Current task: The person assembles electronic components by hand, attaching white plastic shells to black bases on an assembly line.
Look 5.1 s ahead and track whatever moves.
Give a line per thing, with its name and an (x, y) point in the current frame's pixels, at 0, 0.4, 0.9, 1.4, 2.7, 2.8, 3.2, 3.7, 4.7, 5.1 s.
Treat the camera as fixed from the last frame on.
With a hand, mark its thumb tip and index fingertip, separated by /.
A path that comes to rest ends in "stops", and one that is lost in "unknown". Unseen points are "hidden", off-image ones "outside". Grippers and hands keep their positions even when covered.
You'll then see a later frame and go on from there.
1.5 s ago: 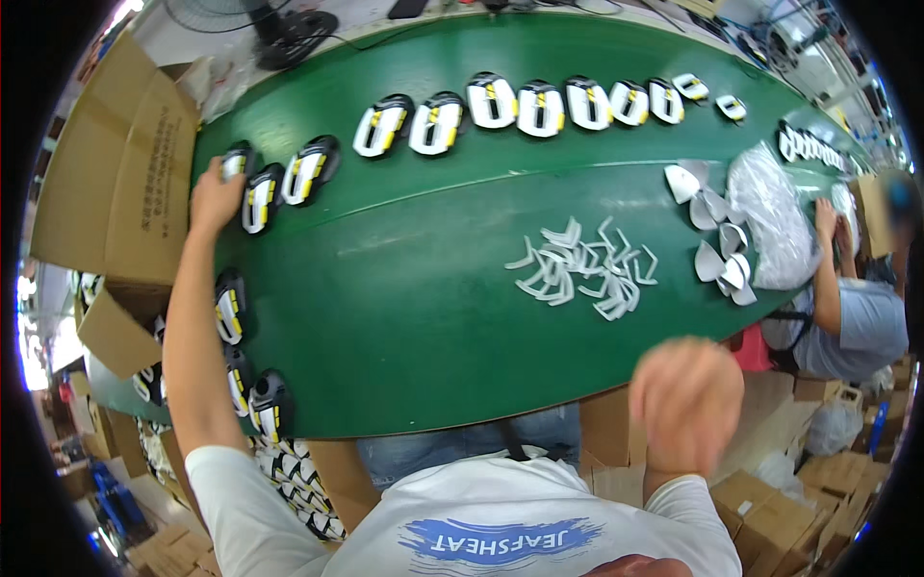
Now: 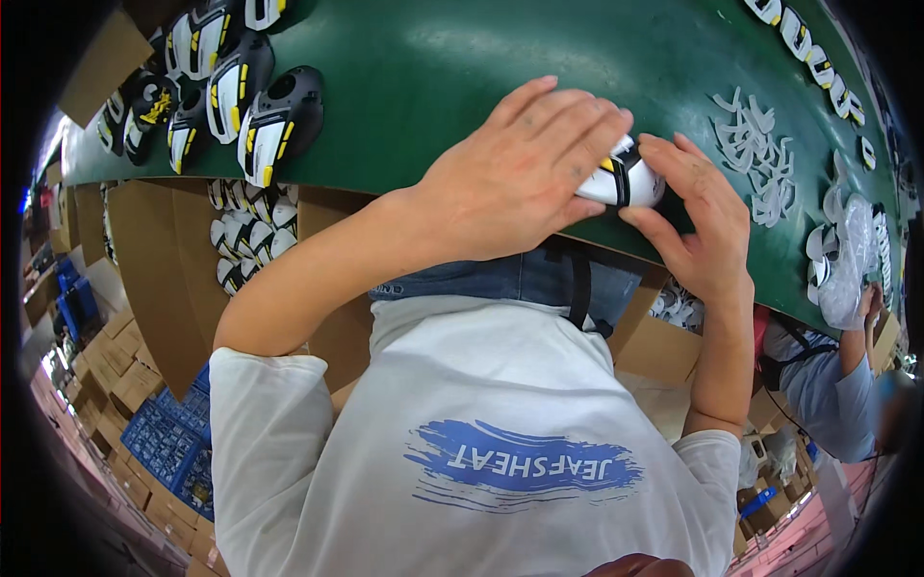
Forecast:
black base with white and yellow trim: (595, 170) (595, 172) (592, 160) (589, 158) (583, 118) (586, 119) (595, 123) (575, 142) (292, 331) hidden
white plastic shell cap: (645, 180) (640, 179) (645, 174) (644, 171) (642, 131) (643, 118) (650, 126) (635, 146) (288, 323) hidden
left hand: (585, 207)/(625, 119) (584, 203)/(629, 123) (589, 190)/(621, 105) (595, 194)/(614, 107) (595, 152)/(580, 56) (603, 153)/(589, 57) (605, 159)/(595, 65) (581, 166)/(587, 87) (296, 313)/(286, 326) (216, 286)/(180, 297)
right hand: (624, 207)/(646, 150) (624, 208)/(643, 150) (721, 154)/(725, 91) (721, 66)/(718, 16) outside unknown

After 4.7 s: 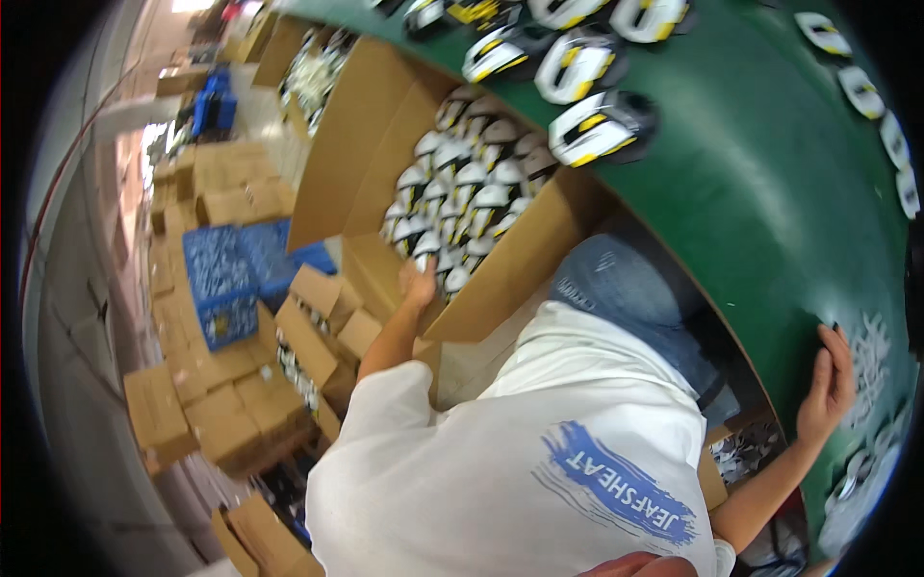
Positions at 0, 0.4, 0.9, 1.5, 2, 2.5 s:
black base with white and yellow trim: hidden outside outside (805, 199) (788, 277) (790, 287)
white plastic shell cap: hidden hidden (867, 459) (870, 455) (815, 386) (815, 365)
left hand: (437, 258)/(418, 262) (404, 190)/(363, 175) outside (762, 188)/(823, 138) (758, 279)/(820, 243) (759, 298)/(811, 257)
right hand: (824, 355)/(824, 335) (807, 382)/(814, 367) (806, 419)/(816, 411) (856, 453)/(862, 452) (786, 369)/(804, 353) (785, 360)/(820, 352)

